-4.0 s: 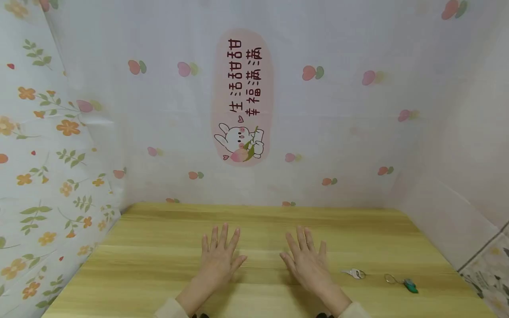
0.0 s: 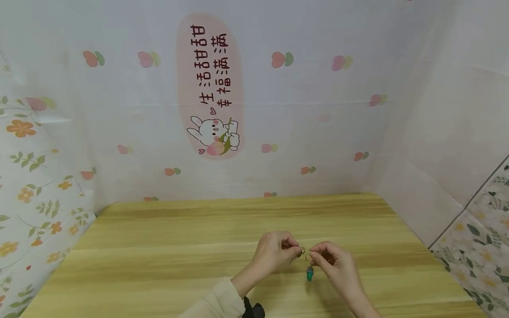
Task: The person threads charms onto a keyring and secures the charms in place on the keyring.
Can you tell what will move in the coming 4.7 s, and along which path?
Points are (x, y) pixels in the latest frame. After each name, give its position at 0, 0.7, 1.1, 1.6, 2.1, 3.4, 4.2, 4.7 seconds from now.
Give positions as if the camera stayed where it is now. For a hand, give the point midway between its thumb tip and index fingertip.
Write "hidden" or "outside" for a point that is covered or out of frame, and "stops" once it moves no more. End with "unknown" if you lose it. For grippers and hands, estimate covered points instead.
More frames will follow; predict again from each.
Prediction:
silver key with small ring: (301, 251) (286, 267) (282, 267) (283, 266) (284, 264) (285, 268) (282, 264) (282, 269)
keyring with green charm: (310, 267) (282, 270) (276, 269) (277, 271) (280, 271) (289, 259) (289, 261) (287, 264)
left hand: (303, 252) (289, 259) (286, 259) (284, 259) (283, 259) (287, 259) (286, 260) (286, 266)
right hand: (314, 255) (293, 259) (291, 259) (292, 258) (292, 256) (289, 256) (289, 257) (287, 262)

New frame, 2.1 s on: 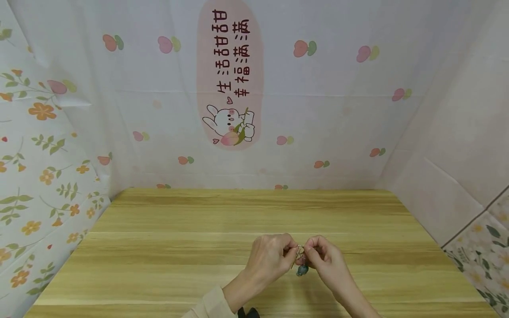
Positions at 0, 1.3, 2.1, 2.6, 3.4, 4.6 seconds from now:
keyring with green charm: (302, 264) (309, 251) (309, 252) (308, 256) (308, 256) (305, 261)
left hand: (298, 252) (302, 253) (302, 253) (301, 259) (300, 259) (300, 264)
right hand: (307, 250) (305, 250) (304, 251) (302, 255) (302, 255) (301, 259)

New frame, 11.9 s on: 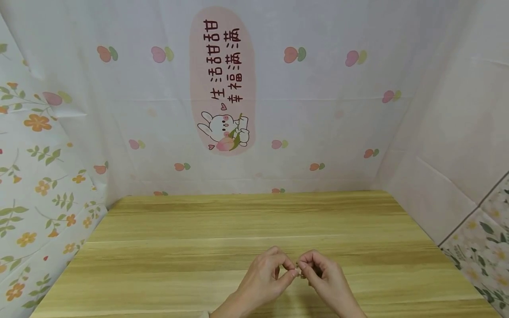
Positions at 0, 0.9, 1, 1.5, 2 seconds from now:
silver key with small ring: (297, 271) (278, 271) (274, 269) (263, 262) (261, 263)
keyring with green charm: (304, 275) (290, 272) (289, 271) (291, 261) (287, 262)
left hand: (299, 276) (284, 261) (281, 261) (269, 258) (264, 260)
right hand: (301, 266) (290, 270) (288, 271) (291, 268) (289, 267)

